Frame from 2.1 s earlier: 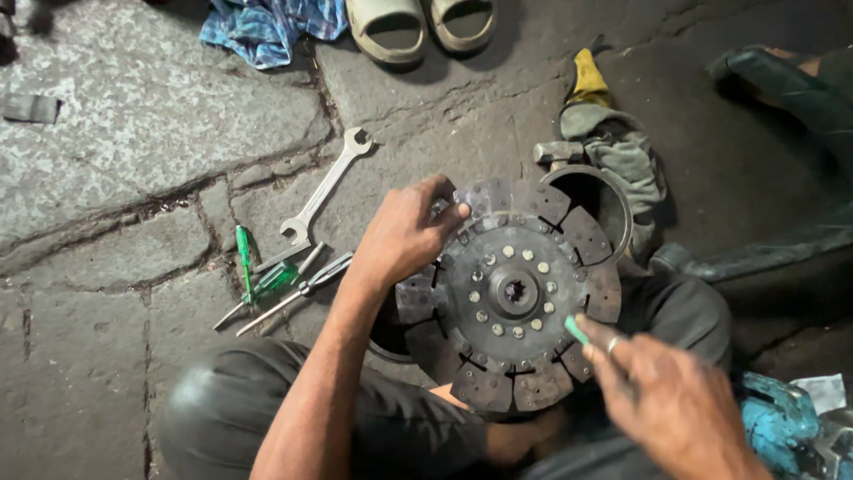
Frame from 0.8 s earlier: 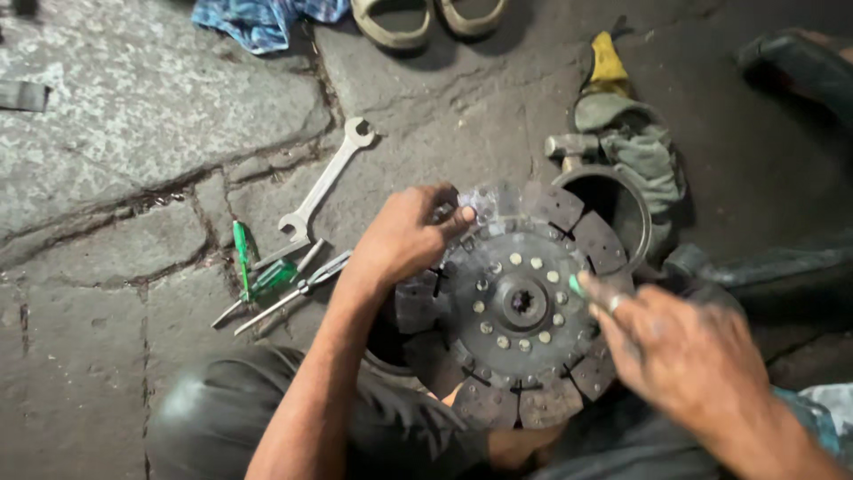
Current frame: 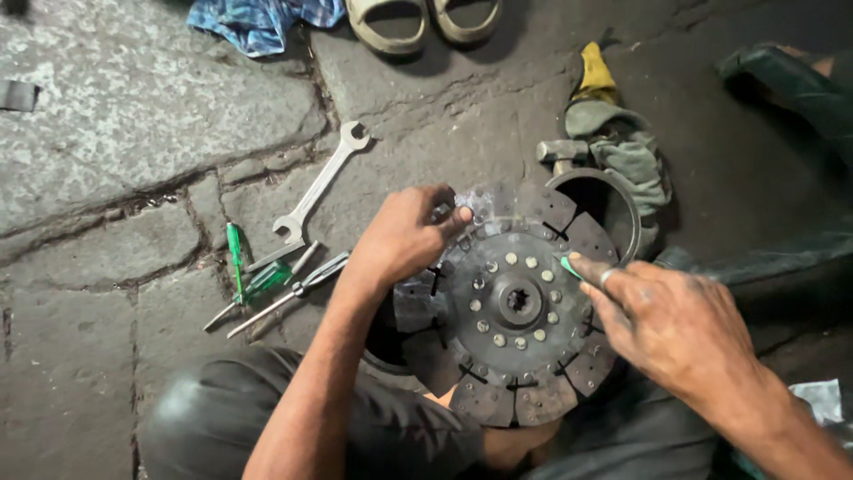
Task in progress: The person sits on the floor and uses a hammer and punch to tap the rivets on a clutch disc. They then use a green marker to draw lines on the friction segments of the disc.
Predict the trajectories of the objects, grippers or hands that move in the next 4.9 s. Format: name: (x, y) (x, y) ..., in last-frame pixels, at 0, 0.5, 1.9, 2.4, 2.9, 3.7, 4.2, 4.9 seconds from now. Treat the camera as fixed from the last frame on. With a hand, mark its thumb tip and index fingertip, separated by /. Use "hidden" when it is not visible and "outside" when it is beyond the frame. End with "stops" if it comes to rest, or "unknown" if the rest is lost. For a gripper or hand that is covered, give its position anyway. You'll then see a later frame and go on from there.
green utility knife: (573, 271) (615, 306) (586, 314) (593, 303) (588, 299) (581, 306) (582, 304) (592, 302)
right hand: (589, 298)/(577, 257) (620, 324)/(614, 274) (601, 336)/(585, 293) (605, 329)/(590, 287) (606, 328)/(590, 288) (600, 318)/(585, 277) (605, 321)/(588, 280) (599, 335)/(592, 276)

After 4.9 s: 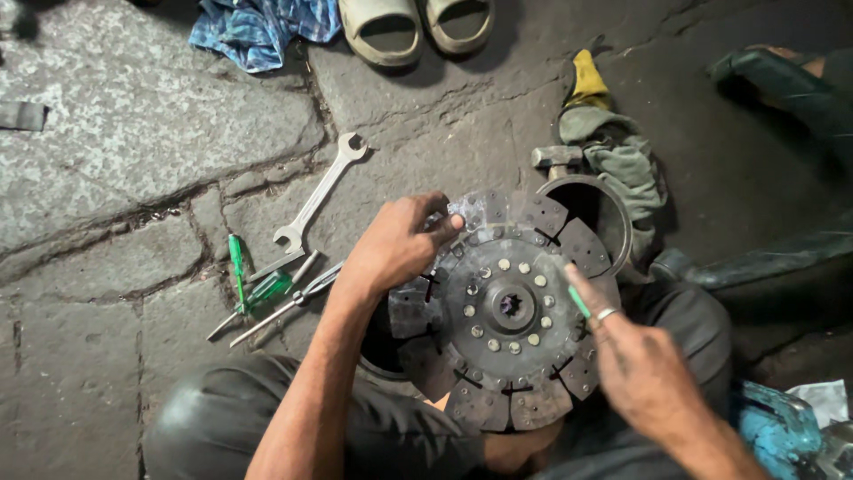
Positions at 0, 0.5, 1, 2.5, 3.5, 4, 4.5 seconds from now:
segmented metal clutch disc: (507, 308) (507, 309) (509, 309) (505, 308) (503, 312) (510, 277) (523, 259)
green utility knife: (580, 303) (568, 302) (561, 300) (574, 314) (645, 325) hidden hidden
left hand: (460, 223)/(446, 217) (460, 221)/(445, 212) (460, 223)/(446, 214) (462, 221)/(447, 212) (462, 222)/(446, 214) (466, 210)/(440, 214) (465, 219)/(439, 236)
right hand: (588, 335)/(579, 278) (581, 342)/(571, 266) (582, 342)/(566, 264) (571, 329)/(550, 269) (664, 334)/(640, 305) unknown

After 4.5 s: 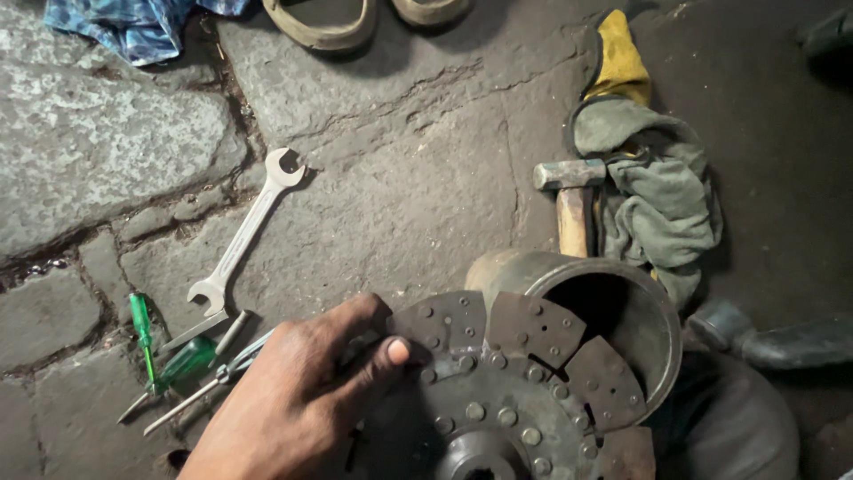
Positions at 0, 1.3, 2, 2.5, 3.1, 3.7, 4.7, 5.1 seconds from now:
segmented metal clutch disc: (490, 420) (446, 467) (453, 465) (459, 458) (466, 456) (474, 452) (463, 456) (444, 430)
green utility knife: hidden (681, 445) (595, 391) (603, 386) (630, 379) (640, 375) (685, 440) (658, 470)
left hand: (402, 352)/(371, 357) (393, 342)/(383, 323) (400, 334)/(387, 323) (403, 332)/(394, 316) (412, 332)/(404, 307) (415, 329)/(405, 306) (406, 336)/(399, 300) (394, 312)/(399, 265)
right hand: outside/(605, 445) outside/(616, 405) (701, 468)/(607, 374) (696, 455)/(605, 374) (737, 456)/(647, 377) (738, 433)/(637, 357) outside/(704, 411) outside/(660, 453)

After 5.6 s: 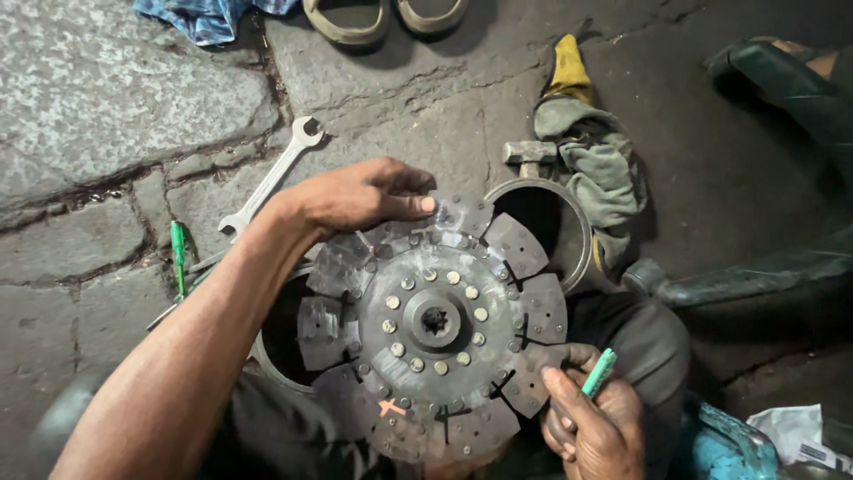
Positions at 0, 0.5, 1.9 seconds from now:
segmented metal clutch disc: (433, 323) (407, 288) (417, 281)
green utility knife: (598, 373) (543, 377) hidden
left hand: (436, 210)/(434, 192) (472, 184)/(455, 167) (506, 194)/(466, 155)
right hand: (555, 383)/(555, 367) (513, 385)/(518, 364) (568, 357)/(548, 326)

